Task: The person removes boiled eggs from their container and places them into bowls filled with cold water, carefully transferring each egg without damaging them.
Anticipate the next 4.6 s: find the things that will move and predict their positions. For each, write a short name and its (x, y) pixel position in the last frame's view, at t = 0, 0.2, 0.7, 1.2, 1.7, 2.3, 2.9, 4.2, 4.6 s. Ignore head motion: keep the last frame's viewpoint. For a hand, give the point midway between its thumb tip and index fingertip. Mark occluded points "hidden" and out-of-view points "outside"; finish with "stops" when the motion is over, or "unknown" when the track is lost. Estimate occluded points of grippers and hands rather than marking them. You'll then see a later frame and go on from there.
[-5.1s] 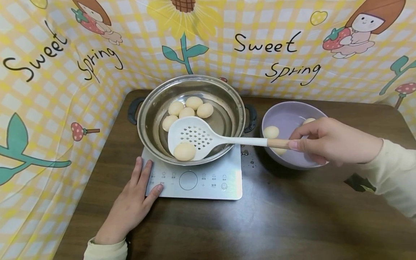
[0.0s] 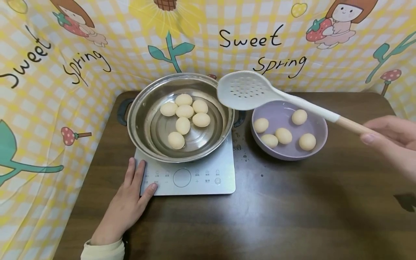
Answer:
white slotted spoon with wooden handle: (291, 98) (266, 93) (245, 103) (240, 111) (237, 122) (235, 129) (232, 131) (226, 132) (233, 124)
pale boiled egg: (202, 120) (202, 120) (202, 120) (202, 120) (199, 140) (191, 149) (184, 150) (174, 139) (179, 123)
right hand: (347, 132) (325, 123) (290, 120) (285, 124) (286, 131) (286, 135) (275, 136) (273, 133) (284, 130)

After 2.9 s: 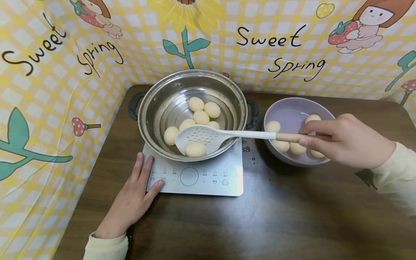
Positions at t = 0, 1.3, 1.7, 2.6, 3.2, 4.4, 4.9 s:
white slotted spoon with wooden handle: (244, 134) (238, 134) (246, 126) (277, 131) (331, 140) hidden (330, 109)
pale boiled egg: (196, 149) (185, 138) (191, 122) (224, 112) (309, 117) (286, 121) (286, 121)
right hand: (290, 141) (287, 138) (299, 136) (335, 150) (385, 168) unknown

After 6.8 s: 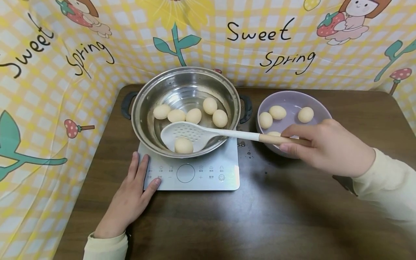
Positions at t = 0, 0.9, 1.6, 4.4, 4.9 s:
white slotted spoon with wooden handle: (230, 133) (227, 131) (243, 123) hidden (314, 91)
pale boiled egg: (184, 146) (177, 141) (192, 124) (290, 124) (290, 124)
right hand: (272, 146) (273, 135) (298, 129) unknown

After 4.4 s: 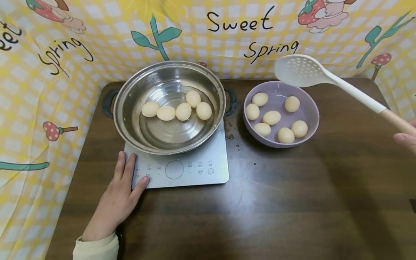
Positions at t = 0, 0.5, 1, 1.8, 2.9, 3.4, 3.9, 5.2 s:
white slotted spoon with wooden handle: hidden (296, 81) (250, 87) (239, 100) (228, 112) (226, 118) (223, 117) (220, 115)
pale boiled egg: (203, 110) (203, 110) (203, 110) (206, 119) (195, 136) (189, 138) (181, 138) (175, 121)

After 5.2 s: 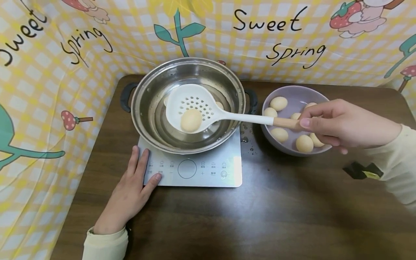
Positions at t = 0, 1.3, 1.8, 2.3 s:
white slotted spoon with wooden handle: (239, 117) (339, 124) (348, 112) (360, 102)
pale boiled egg: (191, 120) (292, 107) (296, 105) (291, 116)
right hand: (294, 128) (391, 152) (389, 149) (409, 148)

